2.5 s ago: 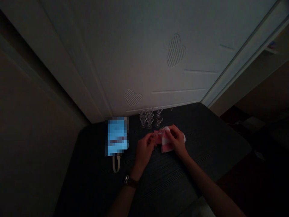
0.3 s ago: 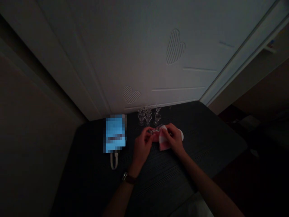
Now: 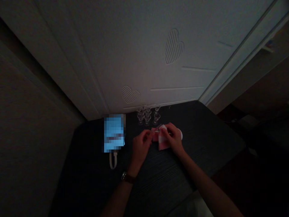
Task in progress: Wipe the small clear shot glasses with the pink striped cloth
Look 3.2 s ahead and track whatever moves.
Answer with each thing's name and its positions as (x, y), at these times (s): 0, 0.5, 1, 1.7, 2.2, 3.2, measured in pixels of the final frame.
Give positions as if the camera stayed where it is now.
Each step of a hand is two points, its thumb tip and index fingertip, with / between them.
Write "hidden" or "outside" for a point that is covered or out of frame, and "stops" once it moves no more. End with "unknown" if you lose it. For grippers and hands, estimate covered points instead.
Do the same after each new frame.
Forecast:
left hand: (154, 134)/(154, 134) (153, 133)/(152, 128) (154, 134)/(152, 128) (155, 135)/(153, 128) (155, 134)/(154, 134) (154, 134)/(154, 133)

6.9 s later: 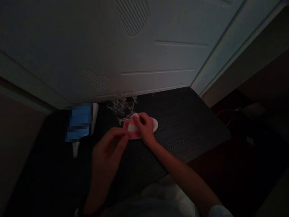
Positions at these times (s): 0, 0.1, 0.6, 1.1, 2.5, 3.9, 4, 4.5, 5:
small clear stemmed shot glass: (126, 119) (126, 118) (130, 102) (104, 64) (68, 66) (102, 78) (104, 78) (110, 79) (96, 65)
pink and white striped cloth: (135, 128) (135, 129) (137, 118) (123, 86) (111, 79) (111, 91) (113, 91) (115, 89) (115, 89)
right hand: (134, 117)/(133, 118) (135, 117)/(133, 119) (139, 106)/(137, 106) (122, 66)/(120, 64) (134, 56)/(123, 46) (122, 57)/(111, 67) (125, 56)/(112, 65) (125, 57)/(125, 70) (121, 60)/(111, 55)

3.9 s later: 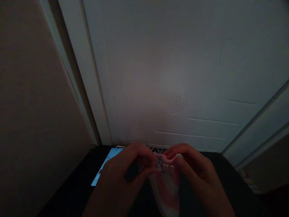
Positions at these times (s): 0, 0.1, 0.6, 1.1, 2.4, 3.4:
small clear stemmed shot glass: (159, 164) (160, 163) (162, 163) (161, 158) (159, 156) (157, 157)
pink and white striped cloth: (166, 184) (166, 183) (167, 179) (169, 184) (175, 194) (171, 185)
left hand: (156, 166)/(154, 164) (156, 165)/(154, 163) (158, 166)/(158, 164) (158, 160)/(152, 161) (152, 157)/(154, 157) (155, 160)/(157, 163)
right hand: (177, 156)/(168, 160) (178, 155)/(168, 157) (178, 154)/(175, 162) (176, 158)/(170, 152) (170, 167)/(173, 173) (173, 156)/(174, 169)

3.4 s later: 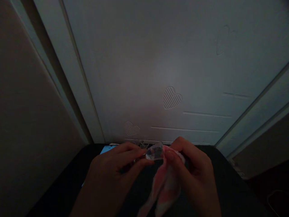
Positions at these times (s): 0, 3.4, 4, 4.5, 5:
small clear stemmed shot glass: (151, 153) (158, 148) stops
pink and white striped cloth: (166, 182) (170, 167) stops
left hand: (149, 156)/(151, 160) (142, 162)/(143, 144) (144, 160)/(143, 144) stops
right hand: (167, 152)/(169, 165) (173, 154)/(170, 155) stops

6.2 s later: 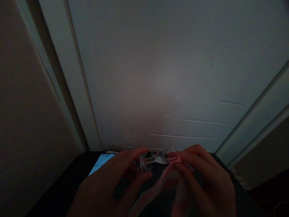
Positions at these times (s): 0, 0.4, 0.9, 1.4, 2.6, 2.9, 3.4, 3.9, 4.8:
left hand: (146, 174)/(144, 154) (147, 173)/(146, 154) (146, 173)/(146, 153) (146, 171)/(146, 153) (143, 173)/(146, 158) (144, 174)/(146, 163) (147, 177)/(147, 156) (146, 172)/(144, 147) (145, 170)/(139, 163)
right hand: (180, 165)/(170, 159) (179, 165)/(169, 158) (178, 164)/(170, 160) (179, 162)/(176, 154) (178, 164)/(174, 165) (179, 163)/(174, 164) (179, 165)/(175, 163) (181, 167)/(175, 165) (178, 168)/(172, 168)

